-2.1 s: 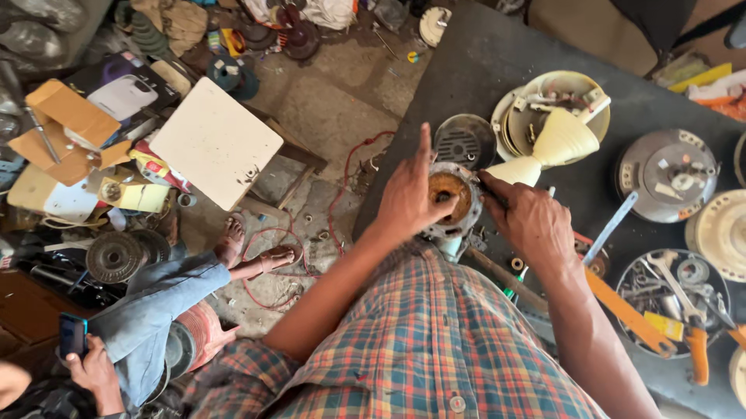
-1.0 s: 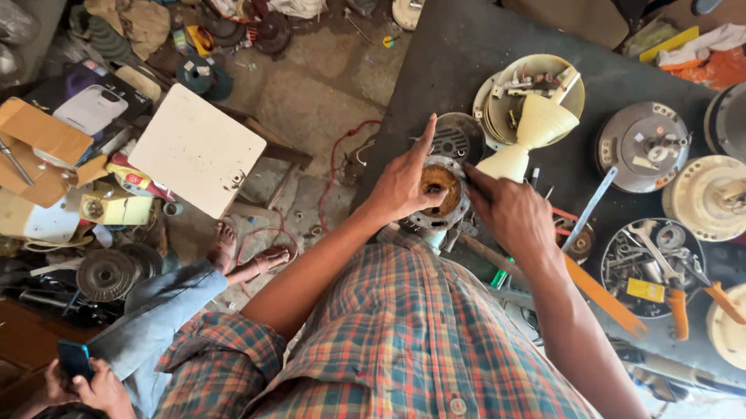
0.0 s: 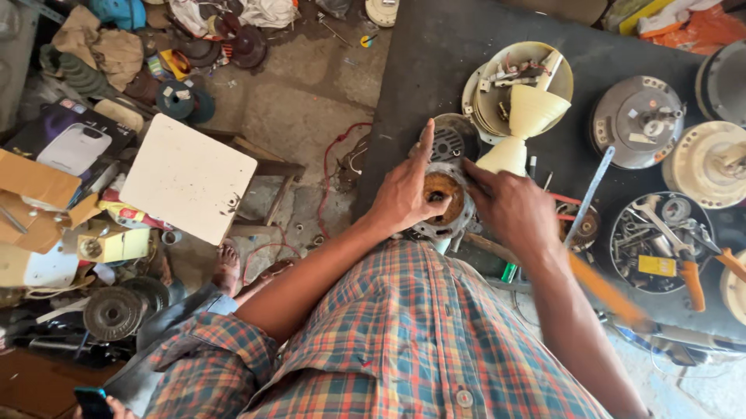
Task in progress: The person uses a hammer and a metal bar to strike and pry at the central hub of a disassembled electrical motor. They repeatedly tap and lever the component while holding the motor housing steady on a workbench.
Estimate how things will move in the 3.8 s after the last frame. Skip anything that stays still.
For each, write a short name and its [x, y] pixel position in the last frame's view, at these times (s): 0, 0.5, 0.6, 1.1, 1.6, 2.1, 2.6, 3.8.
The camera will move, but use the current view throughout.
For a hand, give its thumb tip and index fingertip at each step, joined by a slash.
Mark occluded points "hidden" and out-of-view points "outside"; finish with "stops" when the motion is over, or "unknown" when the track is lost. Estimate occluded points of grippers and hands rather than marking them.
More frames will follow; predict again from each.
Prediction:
flat orange metal bar with dark end: [583, 272] [577, 289] [570, 286] [574, 297] [571, 308] [570, 306] [581, 313] [571, 317]
right hand: [465, 191]/[465, 165] [469, 199]/[472, 177] [470, 196]/[471, 174] [469, 197]/[471, 173] [474, 202]/[477, 177] stops

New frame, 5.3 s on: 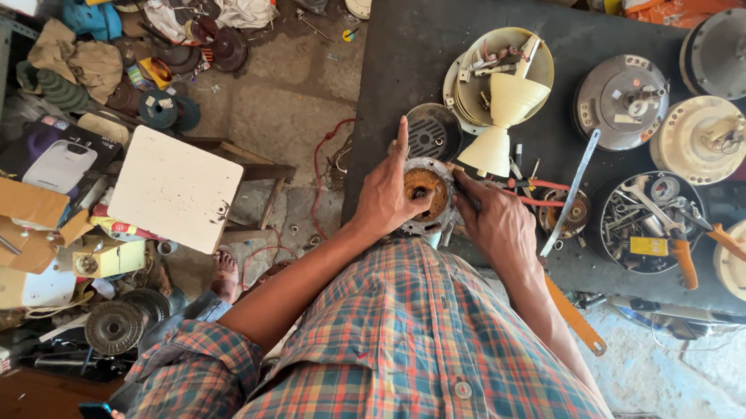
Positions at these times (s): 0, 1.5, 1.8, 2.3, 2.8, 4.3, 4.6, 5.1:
flat orange metal bar with dark end: [557, 297] [567, 279] [565, 273] [567, 271] [563, 279] [570, 314] [571, 332] [571, 310]
left hand: [432, 199]/[400, 122] [436, 200]/[399, 126] [433, 203]/[397, 126] [438, 203]/[400, 124] [439, 200]/[401, 120] [450, 179]/[429, 160] [452, 189]/[428, 165] [429, 168]/[424, 135]
right hand: [460, 208]/[463, 183] [451, 198]/[451, 171] [449, 199]/[446, 170] [449, 202]/[447, 176] [462, 211]/[461, 184] [489, 204]/[496, 182] [497, 223]/[506, 197] [495, 217]/[505, 190]

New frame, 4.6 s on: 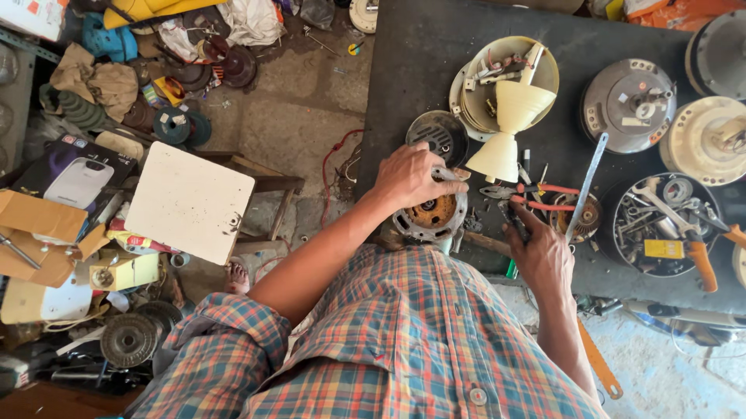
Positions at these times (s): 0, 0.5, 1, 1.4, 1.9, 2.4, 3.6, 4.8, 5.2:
flat orange metal bar with dark end: [584, 335] [584, 313] [572, 261] [568, 224] [592, 209] [590, 190] [572, 163] [573, 163] [559, 157]
round grey motor housing with rusty hub: [429, 205] [433, 204] [433, 198] [431, 195] [438, 184] stops
left hand: [462, 193]/[437, 170] [440, 172]/[434, 141] [441, 175]/[442, 147] [436, 210]/[398, 145] [436, 199]/[396, 157] [437, 201]/[404, 160] [437, 197]/[402, 156] [433, 204]/[397, 160] [435, 204]/[395, 157]
right hand: [506, 227]/[515, 201] [505, 221]/[515, 194] [470, 202]/[471, 178] [458, 188]/[454, 162] [475, 175]/[470, 153] [466, 175]/[463, 155] [458, 164]/[448, 146] [448, 167]/[441, 148] [451, 169]/[440, 148]

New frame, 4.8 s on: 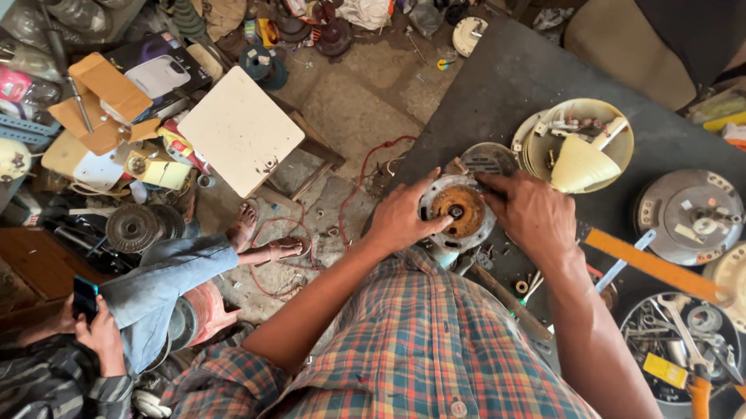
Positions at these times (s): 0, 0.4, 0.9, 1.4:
flat orange metal bar with dark end: [600, 240] [589, 228] [590, 235] [607, 238]

